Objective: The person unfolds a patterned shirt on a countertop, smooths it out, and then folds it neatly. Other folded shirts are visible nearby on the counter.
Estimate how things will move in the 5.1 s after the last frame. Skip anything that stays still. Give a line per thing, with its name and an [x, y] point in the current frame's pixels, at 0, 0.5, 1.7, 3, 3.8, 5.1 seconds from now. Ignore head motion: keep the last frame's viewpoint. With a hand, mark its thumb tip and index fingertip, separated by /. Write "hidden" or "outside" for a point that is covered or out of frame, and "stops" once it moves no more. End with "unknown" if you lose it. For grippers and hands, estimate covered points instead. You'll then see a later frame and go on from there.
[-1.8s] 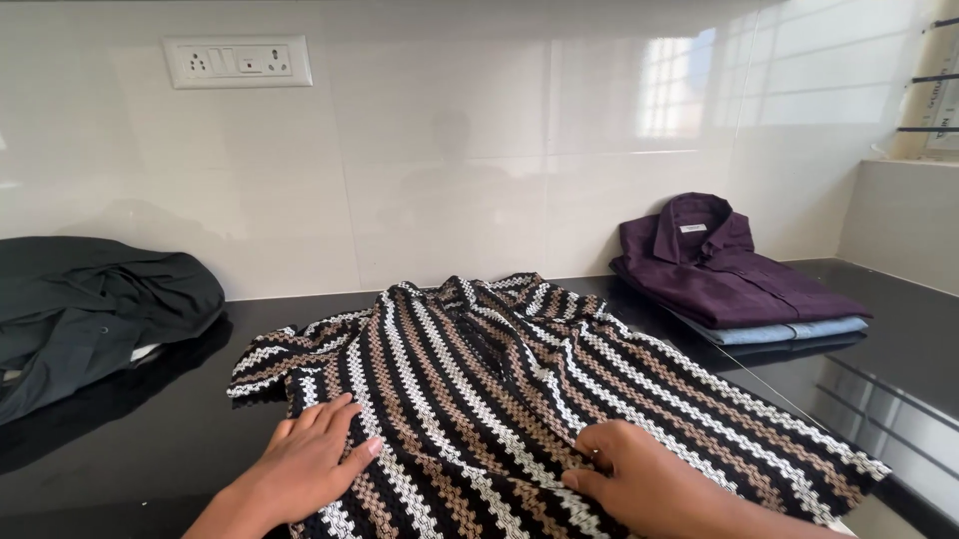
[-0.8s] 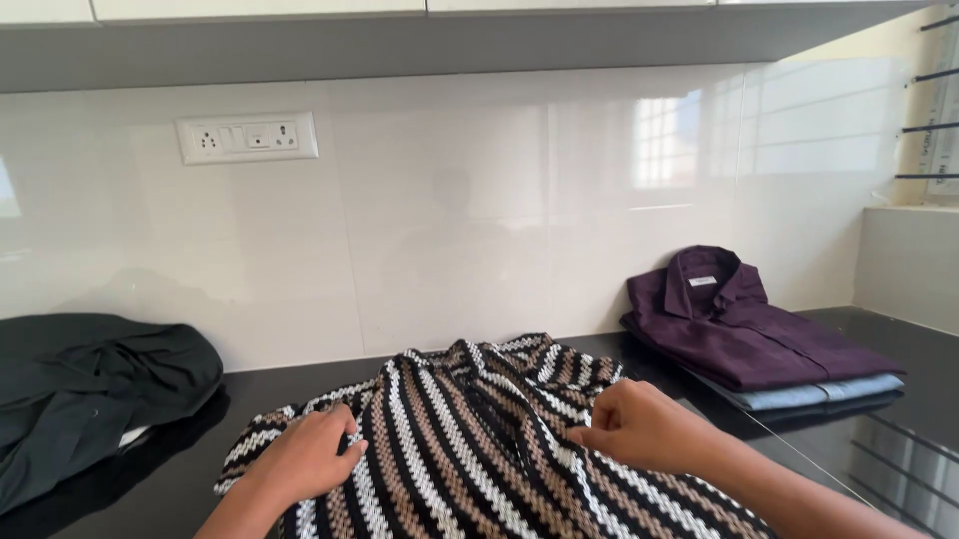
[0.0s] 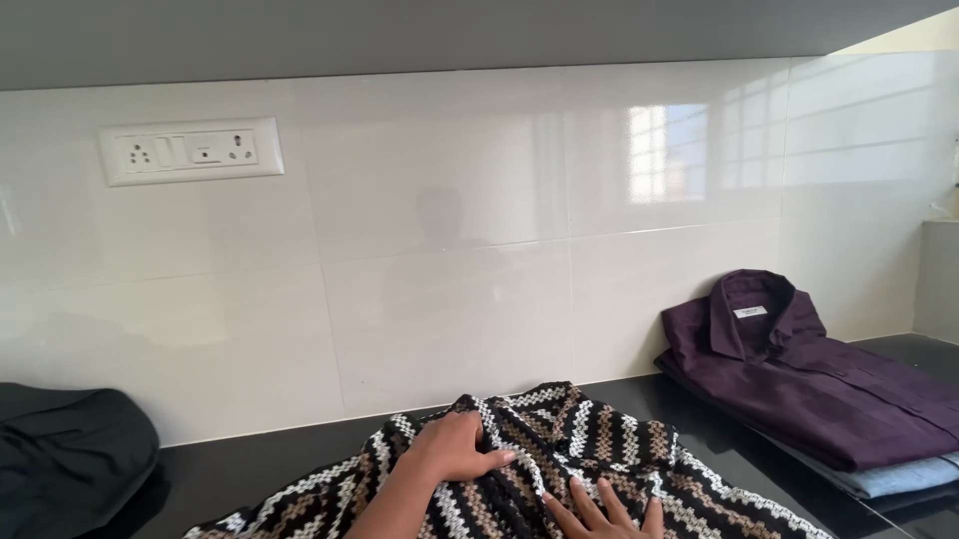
black, white and brown striped shirt: [532, 491] [524, 490] [444, 498] [504, 503] [509, 498] [517, 497]
left hand: [502, 453]/[471, 444] [451, 432]/[433, 418] [229, 523]/[203, 527] outside [303, 523]/[286, 503] outside
right hand: [556, 535]/[549, 493] [566, 527]/[585, 453] [467, 468]/[498, 437] [731, 486]/[743, 481] [586, 432]/[597, 414] [369, 535]/[365, 521]

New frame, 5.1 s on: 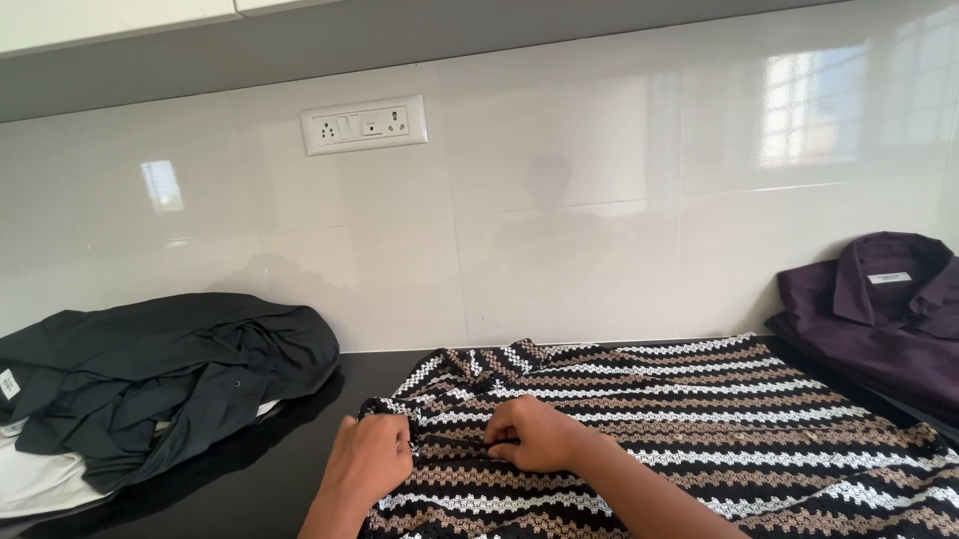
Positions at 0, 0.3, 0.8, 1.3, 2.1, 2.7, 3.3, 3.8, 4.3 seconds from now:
left hand: [396, 444]/[396, 455] [439, 415]/[452, 415] [468, 459]/[481, 441] [465, 450]/[480, 435] [486, 436]/[483, 426] [482, 438]/[478, 432] [489, 433]/[487, 436] [486, 450]/[485, 441] [484, 446]/[484, 435]
right hand: [493, 456]/[489, 445] [485, 459]/[495, 438] [489, 469]/[503, 460] [504, 465]/[502, 456] [498, 465]/[505, 457] [498, 454]/[506, 450] [487, 444]/[501, 435] [495, 448]/[504, 442] [491, 445]/[503, 428]

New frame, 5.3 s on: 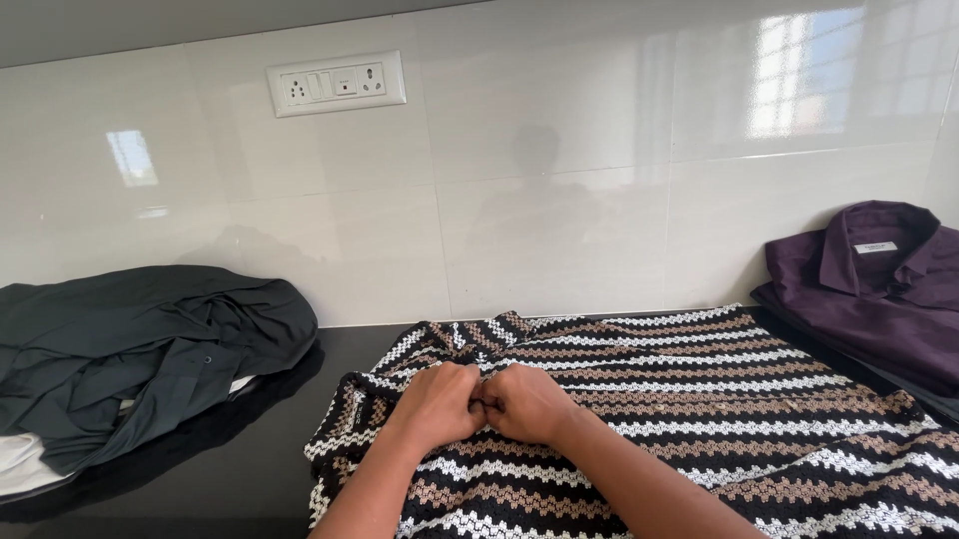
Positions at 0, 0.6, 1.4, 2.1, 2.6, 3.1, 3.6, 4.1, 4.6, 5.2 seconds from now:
left hand: [469, 410]/[464, 401] [456, 391]/[441, 400] [481, 393]/[488, 381] [530, 395]/[535, 383] [525, 401]/[521, 396] [521, 402]/[522, 406] [528, 405]/[529, 404] [533, 403]/[529, 402] [544, 421]/[529, 406] [534, 411]/[532, 400]
right hand: [494, 409]/[502, 414] [520, 389]/[511, 386] [556, 402]/[563, 407] [530, 424]/[523, 418] [539, 415]/[543, 412] [541, 408]/[548, 406] [539, 419]/[548, 413] [548, 405]/[555, 402] stops

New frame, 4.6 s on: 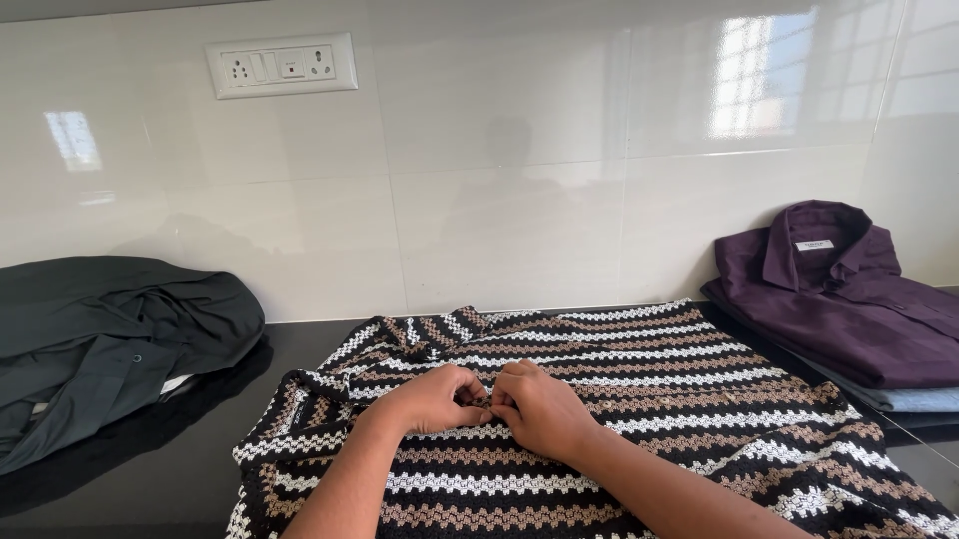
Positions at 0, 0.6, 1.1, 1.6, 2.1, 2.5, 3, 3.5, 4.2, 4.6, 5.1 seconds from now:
left hand: [493, 425]/[480, 408] [482, 414]/[481, 402] [479, 414]/[476, 401] [487, 415]/[487, 408] [474, 413]/[472, 417] [489, 414]/[478, 406] [528, 413]/[529, 386] [546, 402]/[541, 403] [550, 403]/[549, 403] [551, 414]/[550, 407] [546, 414]/[548, 407]
right hand: [499, 411]/[505, 407] [500, 413]/[504, 405] [501, 412]/[502, 405] [516, 422]/[502, 417] [543, 425]/[574, 416] [544, 423]/[568, 417] [566, 423]/[573, 422] [562, 425]/[563, 412] [568, 417]/[580, 419] [560, 416]/[578, 417] [555, 417]/[572, 414]

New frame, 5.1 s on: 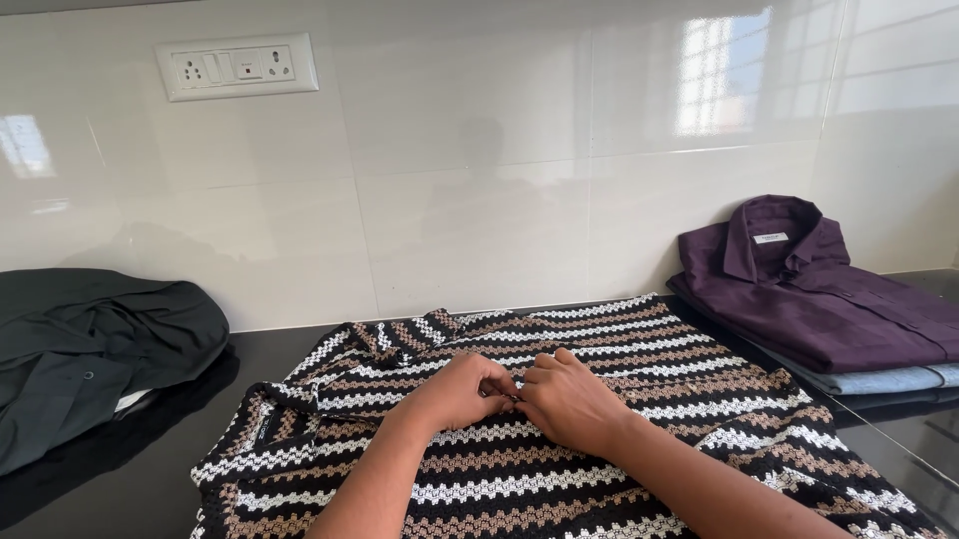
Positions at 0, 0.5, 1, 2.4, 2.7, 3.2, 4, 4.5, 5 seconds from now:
black, white and brown striped shirt: [514, 416] [515, 416] [516, 417] [542, 411] [539, 411] [541, 411] stops
left hand: [511, 408]/[514, 400] [508, 408]/[508, 402] [515, 404]/[508, 405] [579, 392]/[569, 392] [591, 386]/[584, 384] [587, 391]/[578, 393] [598, 395]/[591, 397] [593, 402]/[594, 394] [594, 403]/[594, 396]
right hand: [519, 410]/[535, 406] [526, 408]/[539, 407] [550, 411]/[537, 400] [604, 414]/[599, 410] [598, 415]/[598, 406] [599, 410]/[611, 404] [601, 402]/[615, 400] [603, 404]/[615, 385] [611, 404]/[610, 396]

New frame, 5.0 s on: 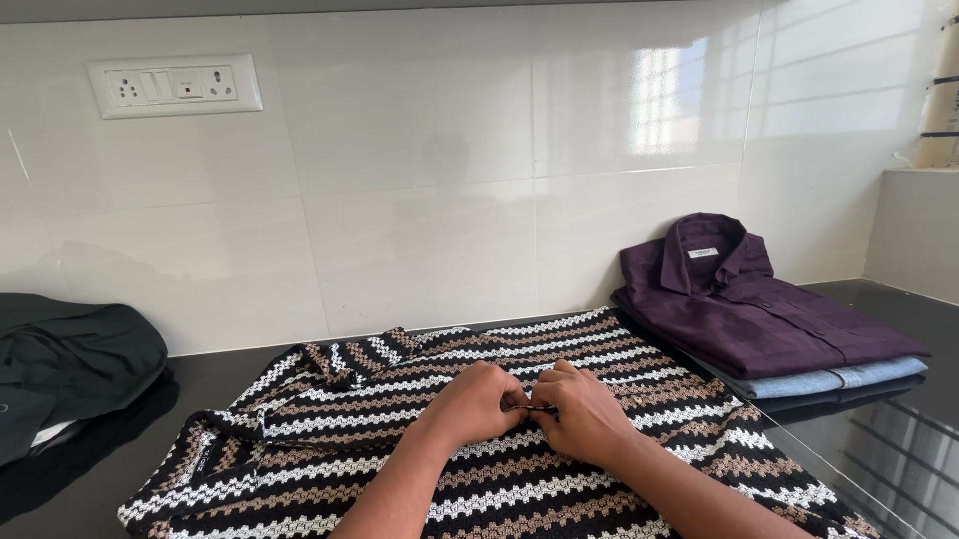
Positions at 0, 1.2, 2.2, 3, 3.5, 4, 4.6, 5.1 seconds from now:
black, white and brown striped shirt: [474, 431] [475, 431] [481, 430] [486, 433] [490, 434] stops
left hand: [520, 419]/[521, 412] [533, 425]/[531, 421] [534, 414]/[521, 387] [591, 392]/[579, 393] [592, 395]/[582, 396] [594, 392]/[582, 403] [595, 401]/[590, 400] [588, 408]/[600, 398]
right hand: [537, 419]/[536, 411] [606, 396]/[598, 381] [689, 400]/[695, 389] [612, 433]/[619, 434] [598, 416]/[601, 408] [600, 414]/[605, 406] [599, 416]/[606, 410] [600, 413]/[611, 401]

